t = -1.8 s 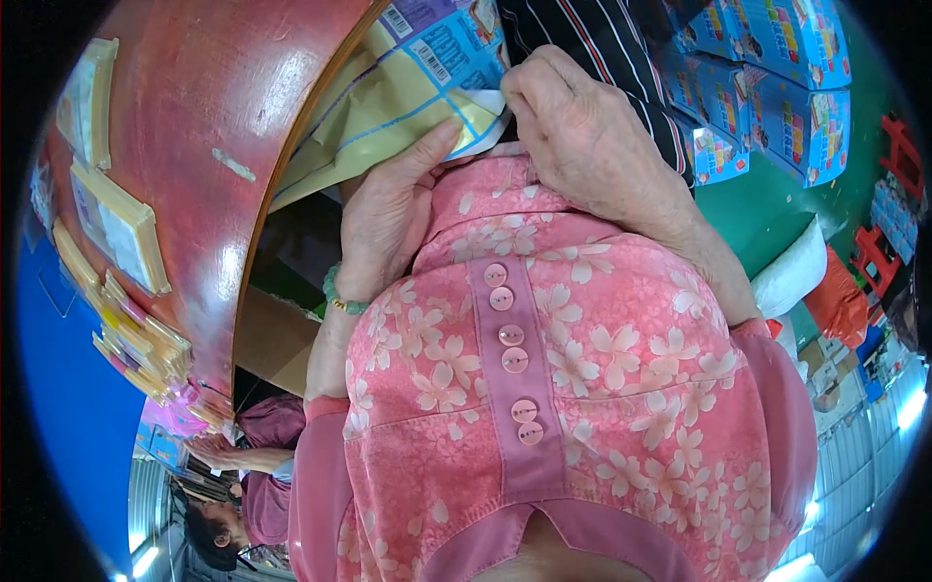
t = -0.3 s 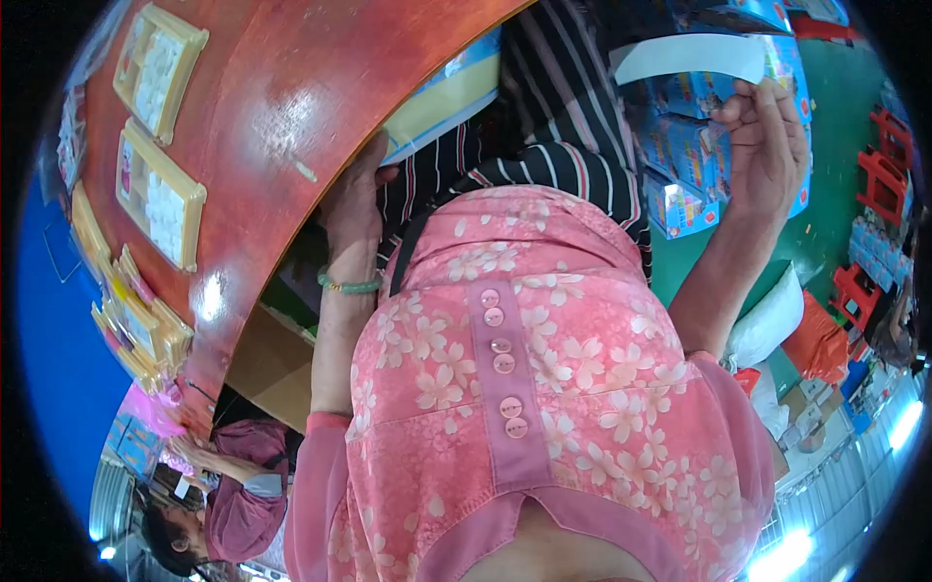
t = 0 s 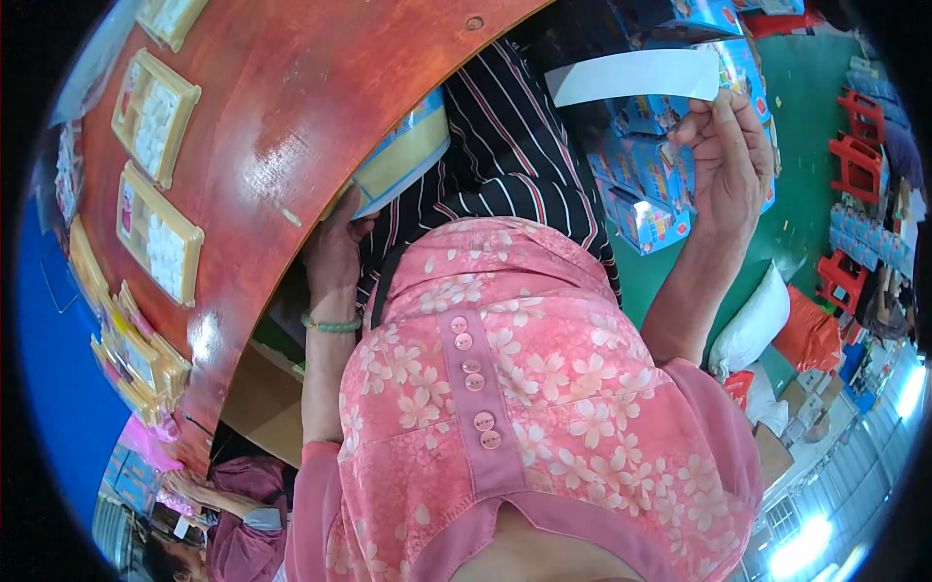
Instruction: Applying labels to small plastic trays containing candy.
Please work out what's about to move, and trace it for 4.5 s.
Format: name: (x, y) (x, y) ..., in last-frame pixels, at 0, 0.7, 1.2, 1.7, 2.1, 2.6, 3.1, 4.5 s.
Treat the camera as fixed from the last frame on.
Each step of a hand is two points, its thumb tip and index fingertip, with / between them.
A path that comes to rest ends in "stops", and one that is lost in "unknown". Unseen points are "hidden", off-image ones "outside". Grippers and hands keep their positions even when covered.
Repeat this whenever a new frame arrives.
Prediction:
yellow backing sheet of labels: (400, 153) (336, 234) stops
blue label strip: (636, 76) (652, 97) (541, 141) (372, 256) (342, 258) (202, 247) (111, 218) (190, 243)
left hand: (354, 189)/(345, 178) (348, 229)/(361, 245) (404, 281)/(421, 260) (333, 302)/(355, 279) (283, 337)/(304, 315) (183, 307)/(176, 287) (105, 268)/(103, 259) (182, 287)/(182, 285)
right hand: (728, 111)/(707, 89) (737, 123)/(714, 103) (652, 175)/(635, 173) (443, 291)/(434, 275) (471, 170)/(446, 126) (267, 152)/(267, 133) (125, 154)/(139, 145) (202, 171)/(217, 150)

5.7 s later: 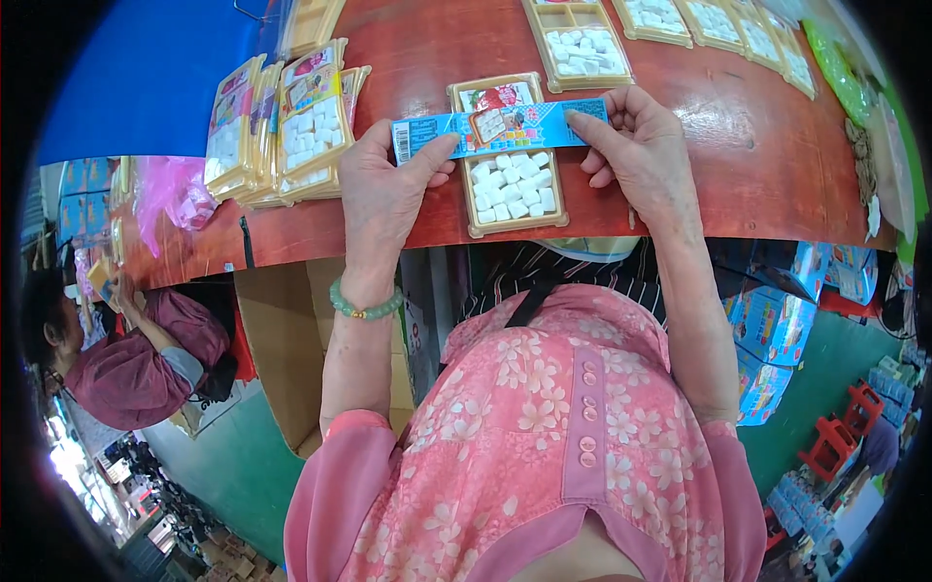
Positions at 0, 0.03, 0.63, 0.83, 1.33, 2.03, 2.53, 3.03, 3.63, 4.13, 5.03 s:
left hand: (451, 135)/(434, 140) (451, 135)/(434, 141) (456, 139)/(442, 144) (458, 137)/(443, 143) (464, 138)/(444, 144) (470, 140)/(443, 149) (478, 140)/(447, 148) (478, 148)/(447, 152) (479, 160)/(446, 168) (463, 148)/(444, 149) (463, 140)/(457, 125)
right hand: (572, 114)/(588, 114) (573, 114)/(588, 114) (577, 114)/(588, 113) (576, 115)/(587, 116) (574, 114)/(593, 114) (583, 117)/(606, 106) (528, 190)/(545, 127) (502, 187)/(527, 115) (502, 191)/(524, 117) (505, 219)/(500, 136) (522, 187)/(501, 136)

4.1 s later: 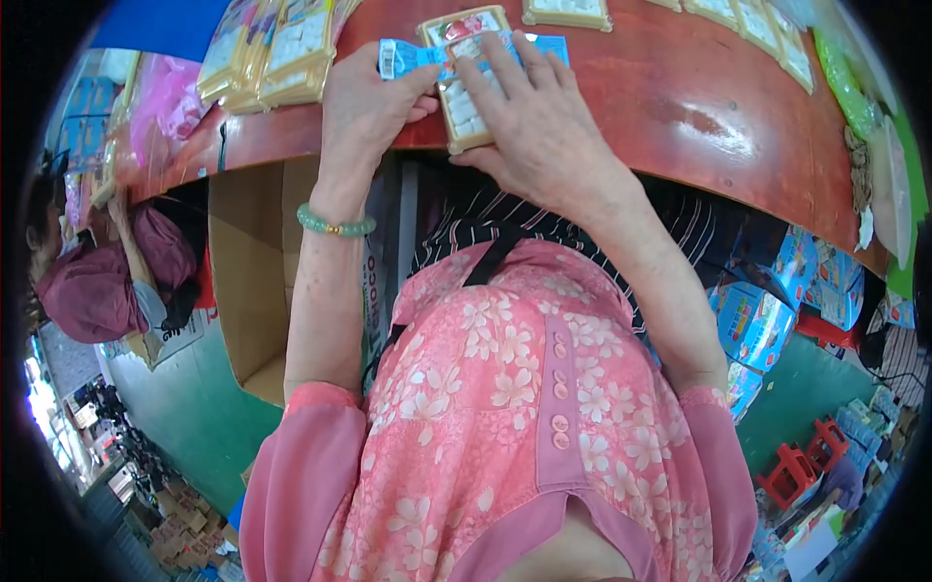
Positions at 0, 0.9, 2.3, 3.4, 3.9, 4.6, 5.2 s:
blue label strip: (463, 52) (467, 50) (448, 108) (538, 161) (542, 174) (548, 228) (533, 289)
beige plastic candy tray: (469, 80) (472, 74) (448, 133) (543, 173) (554, 178) (573, 204) (577, 238)
left hand: (434, 65)/(417, 68) (432, 54)/(432, 44) (403, 123)/(376, 132) (500, 177)/(464, 175) (505, 182)/(475, 179) (530, 219)/(533, 199) (519, 286)/(527, 204)
right hand: (466, 138)/(468, 51) (486, 106)/(471, 54) (492, 221)/(492, 127) (597, 157)/(581, 128) (606, 164)/(584, 137) (605, 195)/(583, 152) (552, 241)/(549, 189)

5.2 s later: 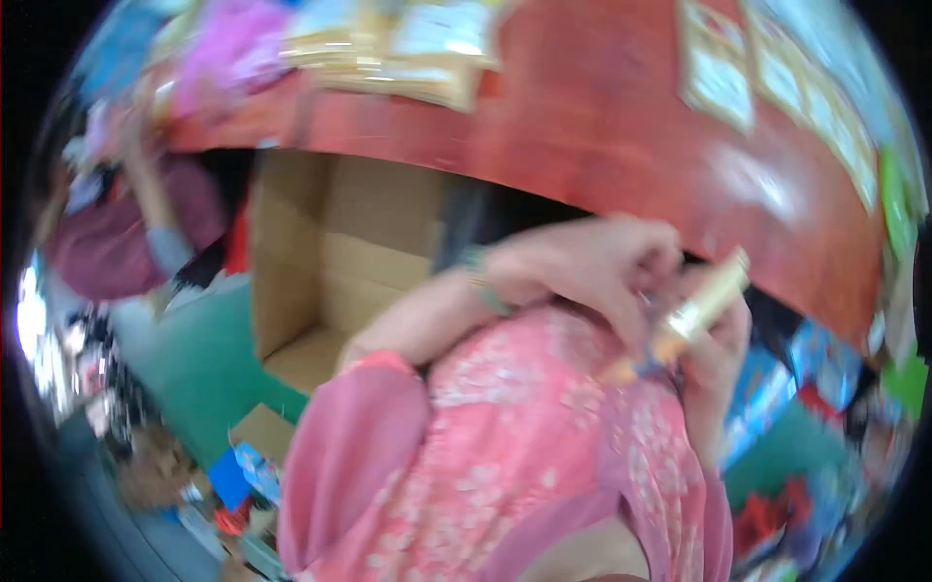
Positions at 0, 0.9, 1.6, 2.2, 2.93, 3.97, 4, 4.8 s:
blue label strip: (648, 364) (680, 353) (658, 261) outside hidden hidden hidden hidden
beige plastic candy tray: (681, 323) (701, 330) (684, 236) (395, 8) hidden hidden hidden hidden
left hand: (635, 357)/(655, 288) (678, 380)/(715, 246) (645, 262)/(645, 235) outside (549, 215)/(546, 209) (681, 288)/(683, 283) (673, 292)/(676, 288) (644, 244)/(653, 237)
right hand: (678, 335)/(678, 283) (698, 341)/(708, 308) (688, 263)/(685, 226) (676, 259)/(681, 211) (778, 294)/(777, 287) (751, 251)/(769, 248) (751, 253)/(770, 250) (758, 246)/(767, 251)

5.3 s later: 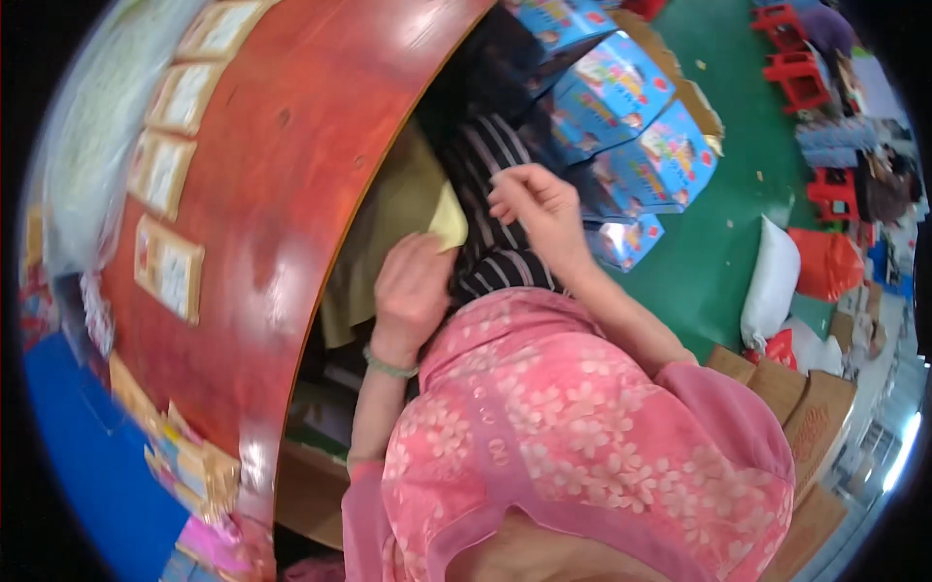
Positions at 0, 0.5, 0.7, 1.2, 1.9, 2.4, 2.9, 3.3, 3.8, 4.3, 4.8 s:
yellow backing sheet of labels: (390, 226) (456, 207) (504, 170) (441, 195) (368, 277) (374, 289) (377, 283) (379, 270) (388, 275) (392, 293) (375, 319)
left hand: (438, 262)/(444, 250) (534, 321)/(547, 302) (530, 297)/(554, 273) (430, 281)/(431, 279) (371, 361)/(362, 343) (328, 390)/(314, 369) (293, 393)/(284, 375) (323, 362)/(322, 328) (316, 327)/(312, 308) (346, 342)/(327, 322) (328, 336)/(301, 323)
right hand: (497, 185)/(488, 183) (529, 189)/(521, 181) (575, 174)/(565, 160) (445, 172)/(446, 153) (385, 203)/(371, 191) (416, 200)/(428, 176) (423, 202)/(423, 195) (413, 254)/(402, 239) (404, 278)/(399, 278) (447, 314)/(446, 306) (375, 247)/(378, 207)

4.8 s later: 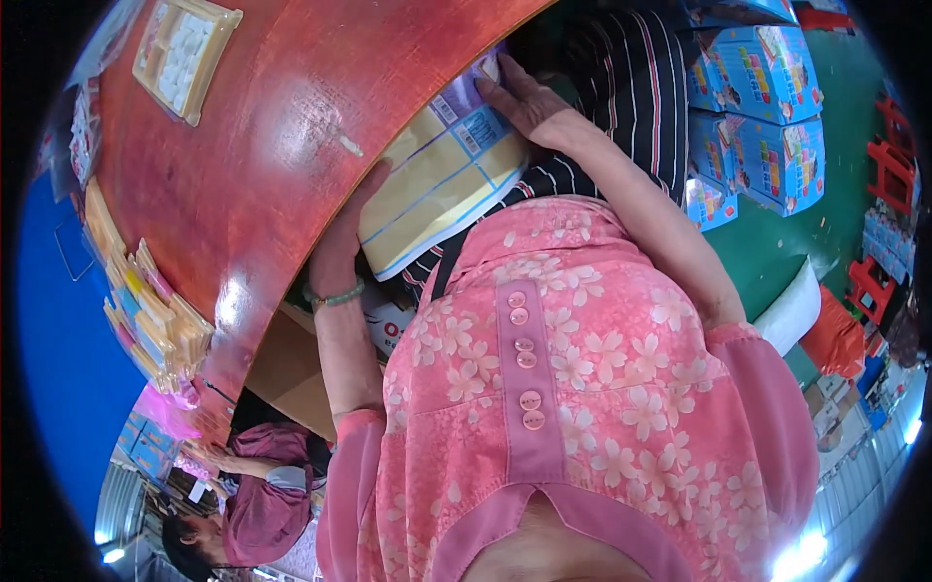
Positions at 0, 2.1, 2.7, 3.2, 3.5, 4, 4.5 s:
yellow backing sheet of labels: (440, 167) (419, 144) (439, 125) (455, 116) stops
left hand: (372, 170)/(340, 147) (430, 184)/(395, 155) (423, 140)/(417, 124) (462, 149)/(471, 132) (467, 141)/(475, 127) (487, 144)/(473, 125) (488, 143)/(465, 121)
right hand: (479, 85)/(494, 46) (492, 92)/(506, 72) (497, 114)/(518, 81) (520, 155)/(512, 148) (525, 155)/(520, 147) stops

